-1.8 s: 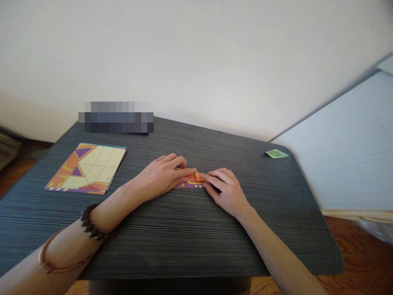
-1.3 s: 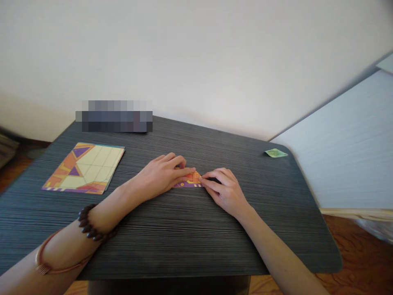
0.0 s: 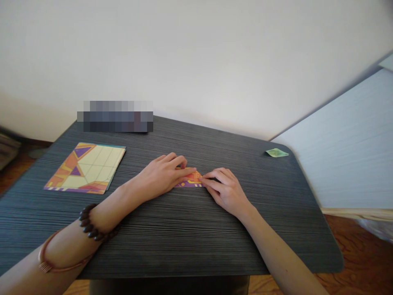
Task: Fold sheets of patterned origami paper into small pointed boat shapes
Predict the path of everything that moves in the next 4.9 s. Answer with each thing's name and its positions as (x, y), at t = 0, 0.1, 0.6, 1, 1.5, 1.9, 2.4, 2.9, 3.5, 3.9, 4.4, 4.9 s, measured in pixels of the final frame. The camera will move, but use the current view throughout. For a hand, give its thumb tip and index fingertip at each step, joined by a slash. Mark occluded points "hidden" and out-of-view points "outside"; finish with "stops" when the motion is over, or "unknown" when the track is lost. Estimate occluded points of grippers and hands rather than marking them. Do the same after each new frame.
left hand: (186, 179)/(196, 171) (186, 179)/(196, 171) (196, 177)/(194, 173) (197, 178)/(193, 174) (196, 178)/(193, 174) (197, 178)/(193, 174) (197, 179)/(193, 173) (196, 182)/(193, 175) (197, 183)/(193, 176) (197, 182)/(191, 177) stops
right hand: (206, 186)/(199, 182) (206, 186)/(199, 182) (207, 187)/(199, 184) (204, 184)/(196, 176) (209, 185)/(203, 183) (208, 181)/(202, 176) (212, 186)/(206, 182) (212, 186)/(204, 176) (209, 186)/(202, 179) (205, 183)/(199, 177) (204, 182)/(199, 176) (215, 189)/(207, 186)

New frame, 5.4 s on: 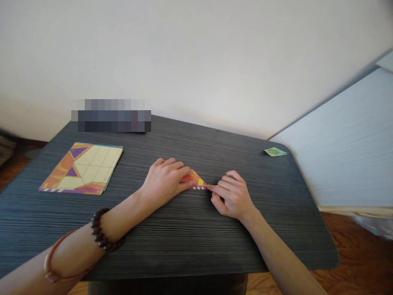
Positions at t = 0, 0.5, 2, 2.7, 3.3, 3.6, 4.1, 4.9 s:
orange and purple folded origami paper: (192, 179) (191, 180) (198, 165) stops
left hand: (195, 182)/(186, 178) (187, 176)/(192, 176) (192, 177)/(196, 171) (193, 180)/(198, 175) (193, 179)/(197, 174) (193, 179)/(197, 174) (192, 179)/(196, 174) (197, 175)/(196, 175)
right hand: (215, 190)/(209, 191) (205, 182)/(203, 172) (208, 173)/(208, 174) stops

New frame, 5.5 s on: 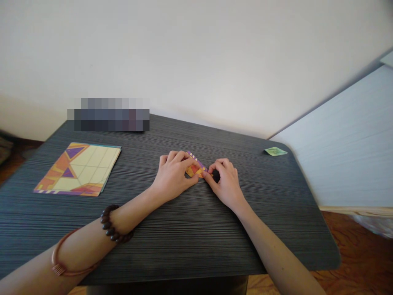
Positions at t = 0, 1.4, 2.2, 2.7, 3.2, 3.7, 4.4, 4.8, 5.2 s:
orange and purple folded origami paper: (196, 167) (198, 167) (198, 167) (199, 167) (199, 167) (199, 168) (198, 167) (198, 168) (196, 175)
left hand: (198, 173)/(198, 166) (191, 173)/(196, 166) (195, 173)/(195, 168) (193, 173)/(196, 169) (192, 172)/(196, 168) (192, 172)/(196, 169) (192, 174)/(196, 169) (191, 173)/(196, 169) (192, 170)/(199, 156)
right hand: (205, 173)/(210, 174) (204, 173)/(209, 175) (204, 174)/(209, 175) (210, 174)/(209, 172) (208, 176)/(209, 168) (215, 177)/(212, 167) (207, 176)/(207, 171) (211, 176)/(207, 171) (212, 177)/(205, 173)

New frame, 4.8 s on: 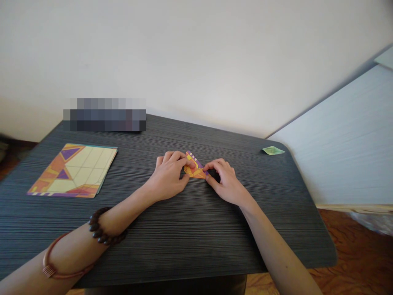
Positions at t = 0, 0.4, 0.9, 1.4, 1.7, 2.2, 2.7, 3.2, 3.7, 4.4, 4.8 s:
orange and purple folded origami paper: (196, 168) (193, 175) (192, 174) (191, 178) (190, 180) (191, 182) stops
left hand: (188, 173)/(194, 169) (190, 170)/(196, 156) (192, 174)/(194, 165) (190, 173)/(191, 173) (191, 175)/(190, 176) (185, 175)/(186, 174) (184, 175)/(187, 175) (186, 175)/(188, 176) (184, 179)/(192, 177) (182, 183)/(187, 182) (183, 183)/(186, 183)
right hand: (208, 176)/(204, 171) (210, 177)/(202, 173) (199, 179)/(198, 168) (200, 180)/(198, 174) (199, 180)/(197, 175) (199, 179)/(196, 175) (198, 180)/(196, 177) (199, 180)/(196, 177) (200, 179)/(196, 177) (203, 185)/(197, 182) (204, 188)/(198, 182)

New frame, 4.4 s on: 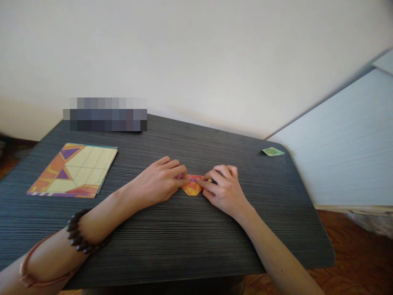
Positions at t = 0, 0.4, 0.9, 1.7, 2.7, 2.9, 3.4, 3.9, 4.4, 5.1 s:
left hand: (183, 184)/(187, 183) (183, 184)/(186, 184) (184, 185)/(189, 184) (185, 183)/(188, 184) (189, 179)/(191, 172) (189, 175)/(191, 171) (193, 183)/(195, 177) (190, 179)/(194, 178) (194, 186)/(196, 172) (190, 181)/(195, 178)
right hand: (203, 186)/(198, 183) (205, 189)/(198, 183) (206, 188)/(199, 183) (203, 186)/(197, 183) (204, 182)/(200, 179) (206, 182)/(201, 179) (200, 185)/(199, 180) (202, 184)/(202, 173) (203, 180)/(202, 172) (201, 183)/(202, 177)

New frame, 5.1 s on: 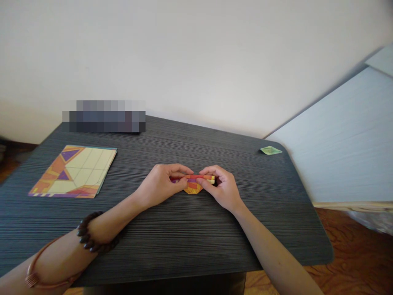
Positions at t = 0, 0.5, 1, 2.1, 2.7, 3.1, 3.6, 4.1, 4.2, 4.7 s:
orange and purple folded origami paper: (193, 183) (193, 184) (193, 183) (190, 181) (193, 176) (194, 169) stops
left hand: (189, 180)/(193, 177) (192, 182)/(196, 181) (184, 180)/(192, 172) (184, 176)/(189, 170) (185, 174)/(188, 171) (180, 173)/(186, 173) (184, 179)/(185, 175) (182, 173)/(184, 172) (183, 173)/(184, 172) (185, 171)/(183, 171)
right hand: (200, 181)/(201, 176) (198, 183)/(200, 178) (200, 181)/(201, 177) (206, 181)/(198, 173) (208, 177)/(202, 173) (208, 178)/(200, 177) (207, 178)/(204, 178) (204, 176)/(205, 176) stops

